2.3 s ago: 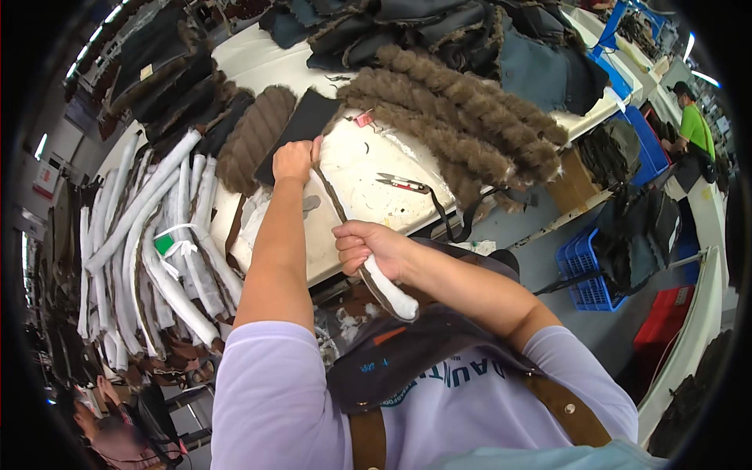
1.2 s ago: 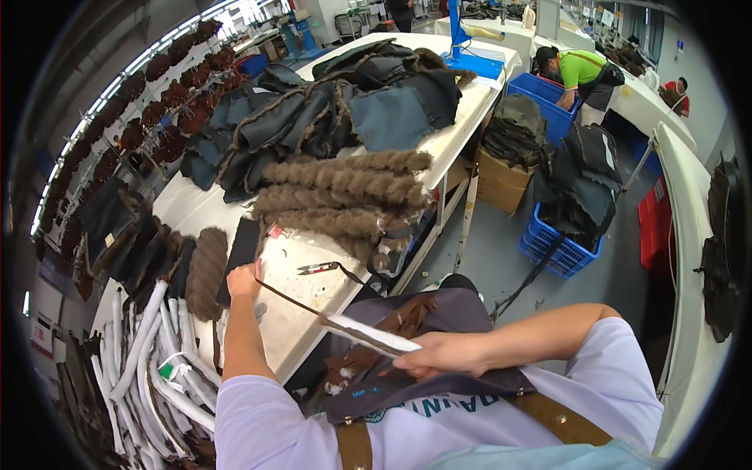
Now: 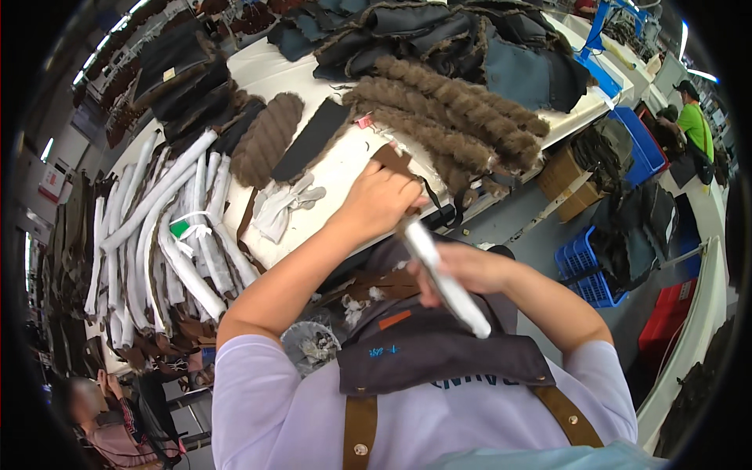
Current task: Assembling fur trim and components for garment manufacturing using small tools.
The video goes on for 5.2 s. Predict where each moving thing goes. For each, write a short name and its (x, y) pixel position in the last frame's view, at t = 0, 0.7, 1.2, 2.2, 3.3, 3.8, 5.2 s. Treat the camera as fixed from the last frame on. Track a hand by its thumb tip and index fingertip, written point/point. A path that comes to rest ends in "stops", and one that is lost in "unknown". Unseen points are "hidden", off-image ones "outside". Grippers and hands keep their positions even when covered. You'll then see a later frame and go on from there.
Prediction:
brown fur tube with white lining: (444, 280) (375, 255) (424, 252) (370, 209) (483, 264) (506, 270) (422, 245)
brown fabric strip: (391, 159) (329, 171) (333, 173) (351, 160) (357, 224) (432, 278) (383, 225)
left hand: (425, 198)/(411, 192) (338, 145)/(323, 156) (339, 146)/(325, 155) (355, 172)/(352, 174) (298, 218)/(282, 198) (452, 232)/(458, 258) (369, 215)/(399, 214)
right hand: (437, 262)/(413, 271) (344, 214)/(356, 217) (482, 315)/(483, 327) (374, 231)/(383, 238) (507, 303)/(508, 282) (530, 320)/(529, 296) (399, 173)/(401, 166)

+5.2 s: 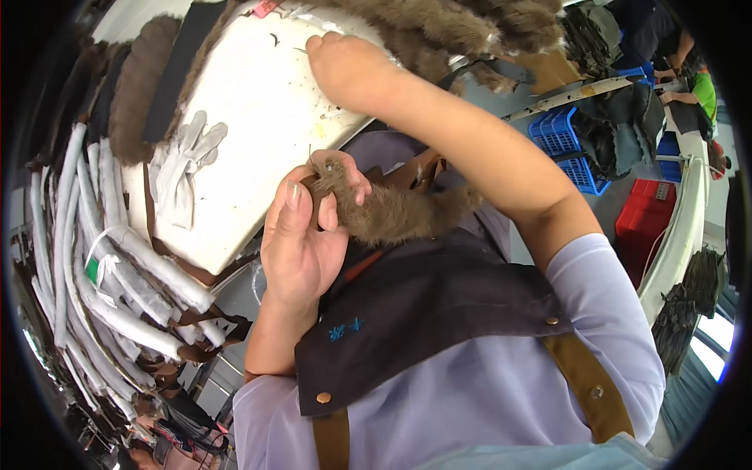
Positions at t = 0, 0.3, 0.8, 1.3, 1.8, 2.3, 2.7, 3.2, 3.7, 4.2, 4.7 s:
brown fur tube with white lining: (394, 214) (318, 191) (320, 183) (325, 190) (336, 192) (339, 201) (345, 205) (359, 235) (384, 271) (366, 255) (348, 214)
brown fabric strip: (314, 194) (289, 198) (301, 198) (315, 215) (330, 209) (328, 235) (342, 226) (326, 246) (350, 243) (346, 225) (329, 254)
red-handled thread snips: hidden (374, 208) (365, 218) (363, 218) (368, 225) (372, 238) (377, 242) (412, 240) (411, 189) (404, 203) (382, 254)
left hand: (284, 186)/(338, 161) (254, 188)/(304, 176) (257, 191)/(316, 152) (281, 210)/(326, 176) (315, 219)/(358, 195) (293, 226)/(355, 200) (327, 234)/(370, 215) (293, 224)/(370, 198) (342, 242)/(348, 249) (338, 228)/(355, 219) (288, 232)/(352, 206)
right hand: (326, 67)/(327, 56) (370, 166)/(355, 235) (364, 184)/(357, 249) (370, 194)/(368, 252) (374, 201)/(377, 256) (377, 219)/(380, 271) (380, 219)/(385, 270) (409, 241)/(417, 266) (374, 242)/(397, 224) (369, 226)/(391, 215) (407, 232)/(389, 288)

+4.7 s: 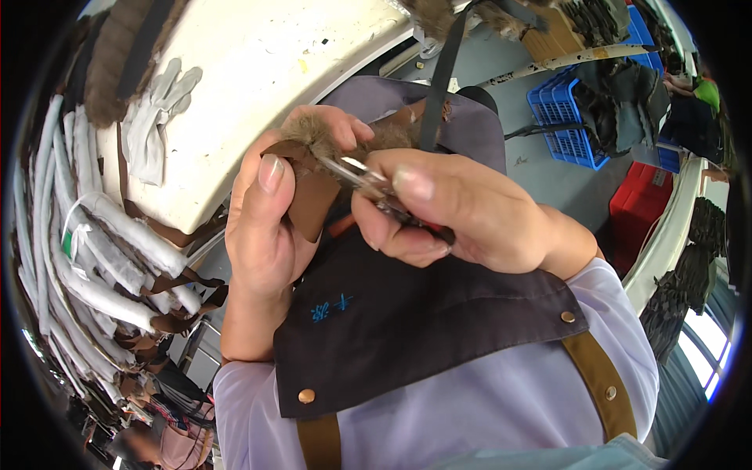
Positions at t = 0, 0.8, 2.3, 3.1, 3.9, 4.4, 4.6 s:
brown fur tube with white lining: (335, 139) (336, 143) (365, 152) (354, 151) (340, 161) (343, 191) (359, 181)
brown fabric strip: (308, 190) (323, 201) (327, 211) (330, 212) (335, 222) (307, 226) (327, 223)
red-handled thread snips: (376, 190) (368, 186) (383, 202) (388, 200) (369, 199) (382, 200) (430, 131)
left hand: (256, 160)/(341, 132) (284, 181)/(365, 152) (279, 199)/(363, 163) (279, 195)/(368, 148) (316, 215)/(362, 162) (293, 205)/(369, 196) (309, 215)/(352, 219)
right hand: (415, 153)/(384, 236) (392, 164)/(381, 237) (400, 177)/(400, 248) (416, 176)/(404, 251) (383, 189)/(400, 246) (413, 177)/(424, 224) (381, 190)/(405, 140)

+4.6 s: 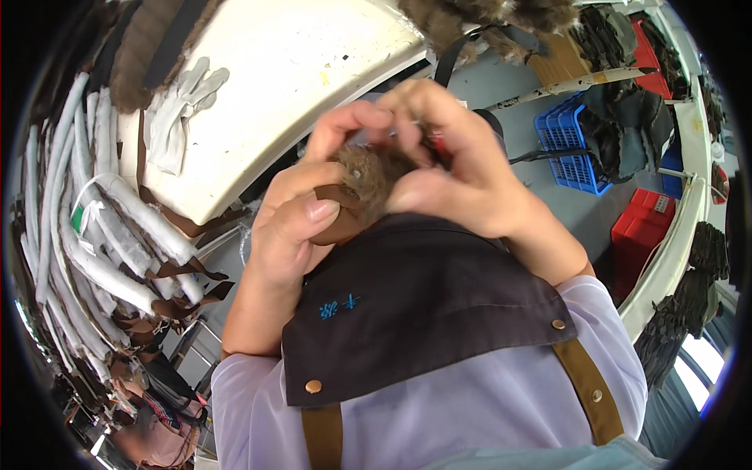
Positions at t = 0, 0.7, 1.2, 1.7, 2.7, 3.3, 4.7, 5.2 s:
brown fur tube with white lining: (369, 179) (357, 159) (375, 176) (333, 174) (317, 136) (371, 164) hidden hidden
brown fabric strip: (337, 214) (323, 167) (348, 197) (305, 200) (317, 189) hidden (303, 201) (395, 146)
red-handled thread snips: (432, 139) (398, 155) (438, 101) (381, 212) (330, 155) (288, 11) (305, 23) (305, 23)
left hand: (323, 202)/(359, 214) (336, 170)/(335, 177) (322, 152)/(379, 122) (254, 175)/(318, 186) (275, 156)/(339, 145) (315, 127)/(334, 139) (297, 213)/(293, 208) (306, 189)/(299, 181)
right hand: (387, 186)/(410, 146) (362, 182)/(397, 161) (360, 142)/(413, 118) (398, 179)/(385, 252) (344, 148)/(353, 203) (281, 31)/(287, 9) outside (492, 122)/(492, 120)

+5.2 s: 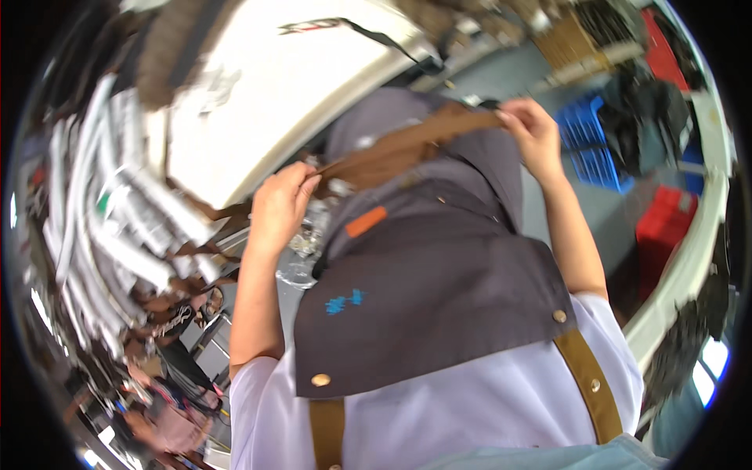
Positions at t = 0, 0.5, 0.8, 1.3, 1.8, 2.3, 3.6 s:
brown fabric strip: (405, 139) (372, 171) hidden hidden hidden hidden hidden
black-backed fur panel: (200, 41) (200, 41) (200, 41) (215, 8) outside outside (151, 18)
ribbed brown fur panel: (162, 49) (162, 49) (162, 49) (167, 33) (164, 50) (148, 56) (169, 52)
left hand: (321, 180)/(315, 173) (279, 203)/(267, 187) (229, 120)/(215, 104) (208, 60)/(185, 40) (197, 26)/(181, 13) (176, 35)/(162, 23) (168, 37)/(157, 51)
right hand: (502, 115)/(501, 113) (460, 172)/(457, 142) (532, 430)/(522, 435) (443, 389)/(472, 388) (363, 219)/(338, 203) (380, 179)/(368, 155) (355, 113)/(354, 103)

